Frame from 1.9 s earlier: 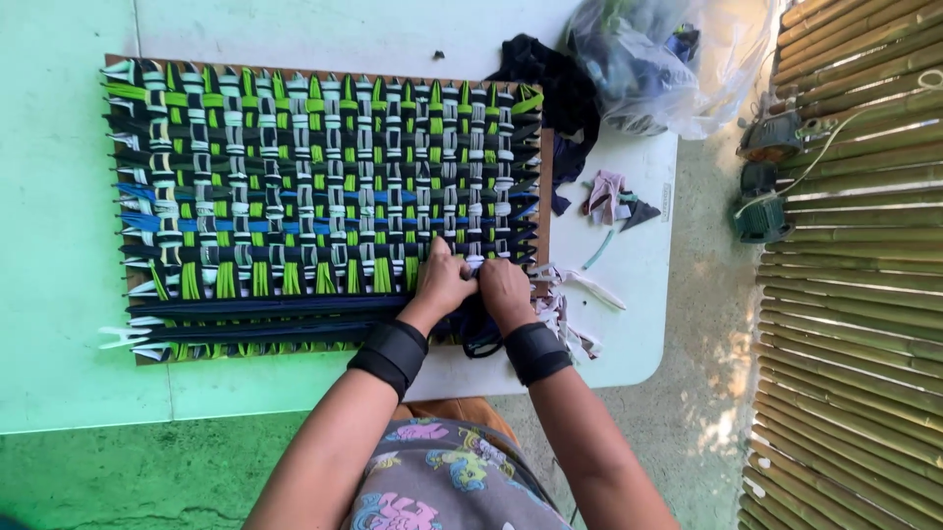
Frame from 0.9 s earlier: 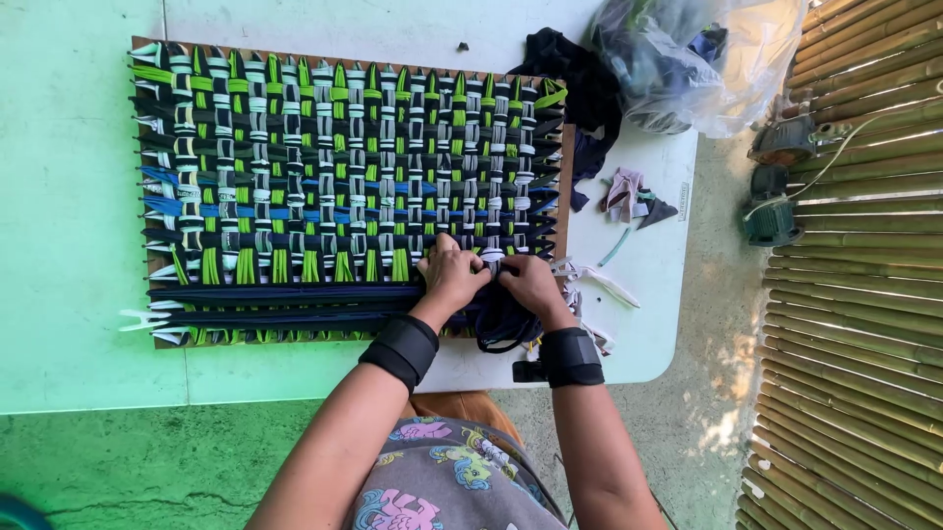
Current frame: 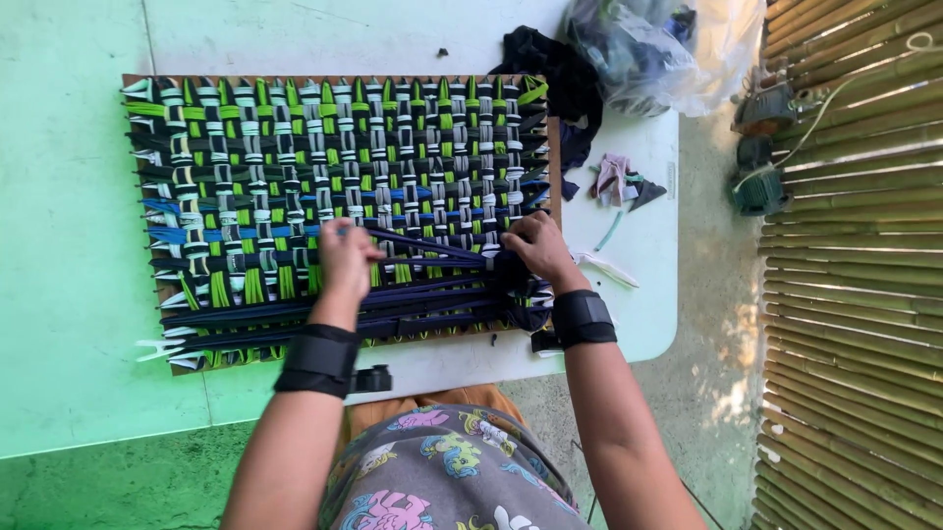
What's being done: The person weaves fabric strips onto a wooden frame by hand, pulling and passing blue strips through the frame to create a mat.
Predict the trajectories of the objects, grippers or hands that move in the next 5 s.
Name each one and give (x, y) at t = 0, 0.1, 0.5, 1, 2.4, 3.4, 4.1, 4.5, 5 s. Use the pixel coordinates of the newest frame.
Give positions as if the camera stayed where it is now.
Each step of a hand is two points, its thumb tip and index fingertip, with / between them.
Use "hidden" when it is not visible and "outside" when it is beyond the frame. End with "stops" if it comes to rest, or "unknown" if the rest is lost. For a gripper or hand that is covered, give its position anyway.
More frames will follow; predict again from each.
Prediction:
navy blue fabric strip bundle: (449, 259) (423, 257) (339, 273) (365, 262) (401, 248) (399, 246) (344, 267) (308, 273) (300, 282)
left hand: (362, 229)/(350, 217) (314, 236)/(296, 219) (144, 256)/(117, 253) (252, 234)/(236, 230) (451, 276)/(451, 261) (455, 269)/(439, 265) (203, 266)/(198, 242) (123, 282)/(129, 274) (181, 288)/(171, 289)
right hand: (505, 240)/(511, 237) (505, 231)/(512, 231) (512, 238)/(516, 236) (503, 267)/(512, 249) (503, 265)/(507, 265) (511, 267)/(521, 255) (491, 270)/(516, 261) (498, 265)/(515, 258) (402, 277)/(393, 251)

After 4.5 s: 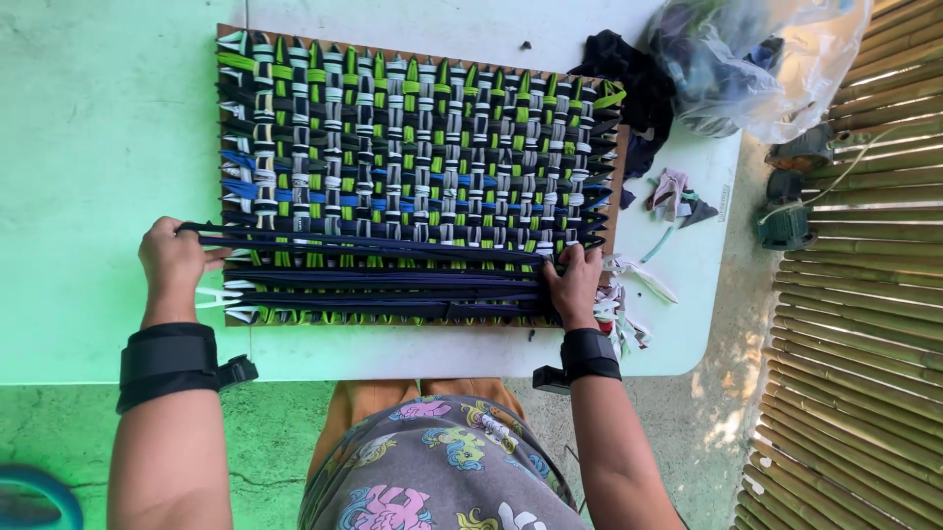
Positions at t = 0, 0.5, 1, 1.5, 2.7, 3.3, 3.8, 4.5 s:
navy blue fabric strip bundle: (368, 247) (363, 255) (405, 259) (546, 262) (525, 295) (527, 296) (529, 296) (504, 257)
left hand: (192, 231)/(198, 225) (247, 245)/(237, 245) (264, 234)/(281, 231) (534, 335)/(547, 332) (508, 275)/(498, 261) (512, 277)/(510, 269) (515, 275)/(507, 262) (442, 229)/(449, 228)
right hand: (547, 265)/(565, 259) (462, 263)/(459, 236) (293, 250)/(304, 247) (562, 221)/(548, 223) (524, 269)/(526, 270) (519, 257)/(518, 256) (527, 262)/(524, 262) (542, 268)/(550, 253)

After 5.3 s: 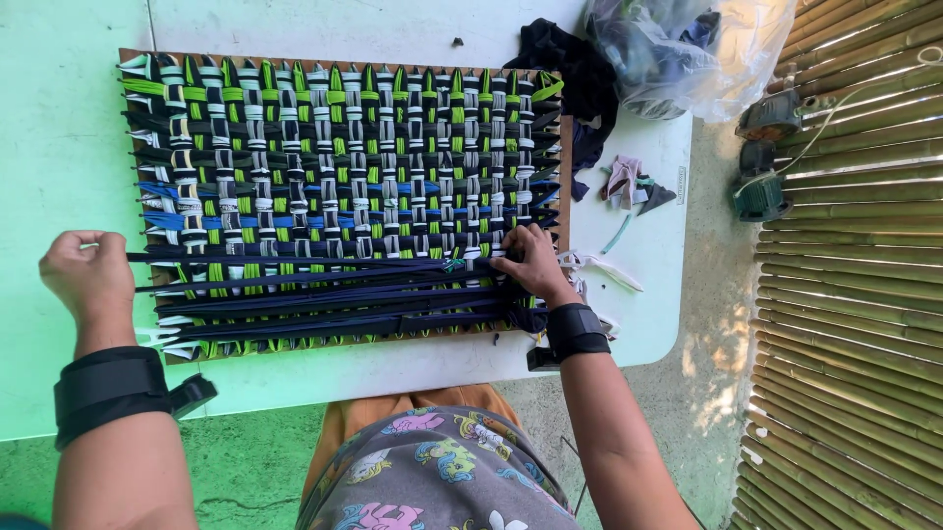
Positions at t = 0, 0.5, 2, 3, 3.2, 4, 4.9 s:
navy blue fabric strip bundle: (324, 268) (379, 248) (386, 259) (386, 252) (387, 257) (325, 267) (333, 259)
left hand: (110, 252)/(116, 247) (322, 218)/(306, 213) (450, 268)/(449, 252) (435, 269)/(418, 260) (337, 245)/(352, 216) (142, 267)/(145, 268) (329, 278)/(339, 228)
right hand: (494, 261)/(508, 247) (488, 273)/(496, 267) (493, 262)/(496, 251) (499, 261)/(516, 250) (497, 261)/(512, 251) (499, 260)/(511, 245) (287, 257)/(286, 251)

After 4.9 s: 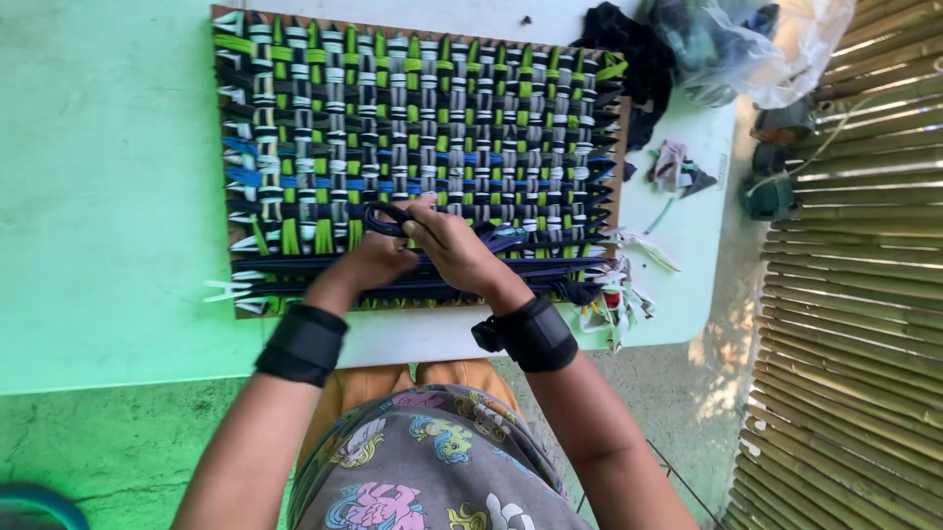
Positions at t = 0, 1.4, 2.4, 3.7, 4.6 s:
navy blue fabric strip bundle: (435, 236) (537, 256) (542, 266) (504, 248) (426, 237)
left hand: (420, 254)/(434, 208) (506, 253)/(491, 251) (510, 263)/(506, 260) (433, 204)/(437, 211) (344, 205)/(323, 182)
right hand: (407, 229)/(400, 224) (551, 225)/(549, 221) (513, 247)/(518, 242) (549, 240)/(553, 234) (524, 255)/(555, 229)

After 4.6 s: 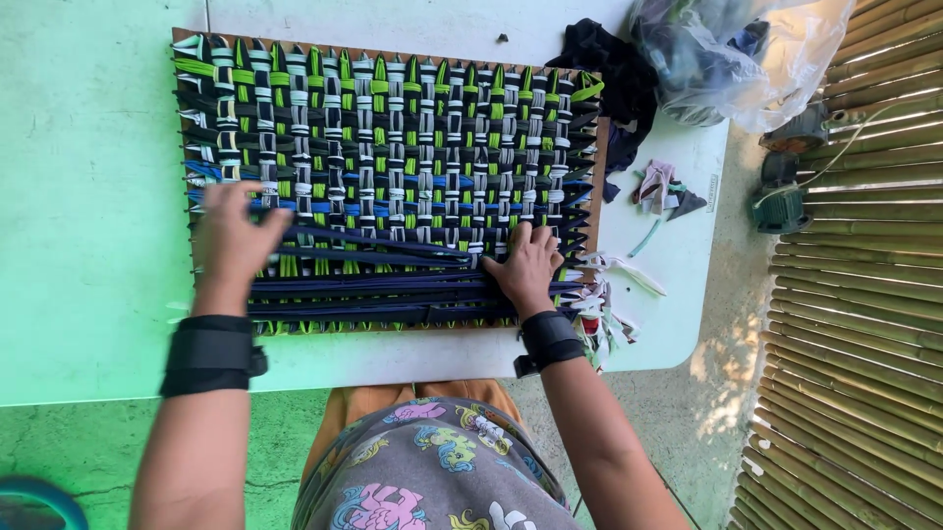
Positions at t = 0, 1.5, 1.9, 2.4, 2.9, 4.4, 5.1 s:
navy blue fabric strip bundle: (376, 247) (414, 241) (415, 246) (426, 254) (420, 252) (334, 255) (337, 259)
left hand: (285, 216)/(262, 193) (458, 250)/(449, 245) (449, 250)/(436, 251) (436, 248)/(429, 253) (411, 258)/(401, 258) (197, 242)/(193, 246) (233, 245)/(235, 248)
right hand: (484, 264)/(517, 237) (491, 261)/(497, 247) (490, 264)/(488, 258) (496, 265)/(510, 255) (495, 266)/(513, 259) (457, 262)/(456, 258) (264, 258)/(284, 254)

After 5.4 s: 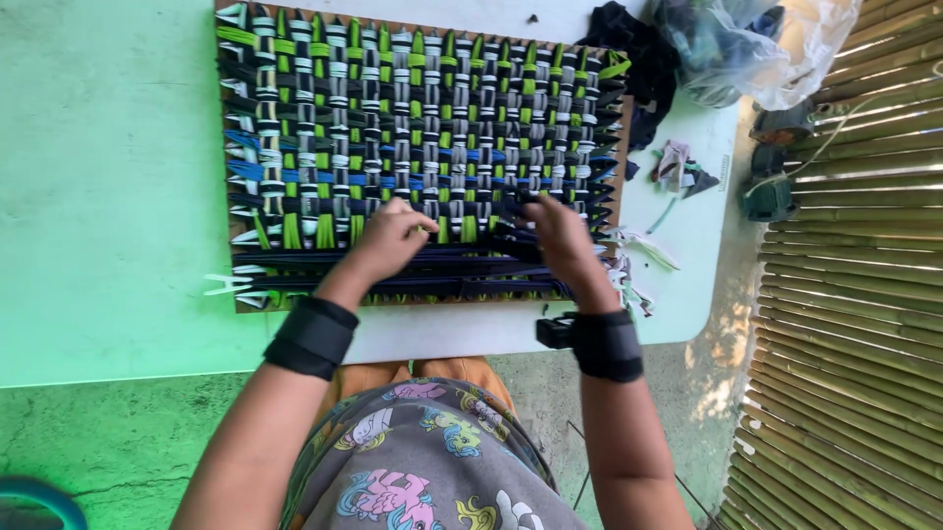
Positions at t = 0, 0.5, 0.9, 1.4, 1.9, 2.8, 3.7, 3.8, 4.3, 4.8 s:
navy blue fabric strip bundle: (516, 228) (546, 236) (527, 244) (513, 245) (510, 250) (474, 235) (412, 229) (413, 231) (397, 218) (410, 216)
left hand: (426, 234)/(434, 229) (470, 245)/(464, 245) (471, 237)/(464, 236) (483, 257)/(474, 250) (479, 251)/(469, 244) (398, 201)/(398, 205) (319, 204)/(305, 205) (334, 200)/(322, 203) (475, 240)/(472, 234) (438, 234)/(426, 231)
right hand: (530, 207)/(531, 199) (584, 223)/(585, 226) (492, 240)/(495, 235) (492, 241)/(493, 246) (486, 238)/(488, 239) (517, 231)/(525, 226) (507, 240)/(525, 230) (511, 237)/(525, 231) (514, 235)/(523, 232) (502, 247)/(502, 238)

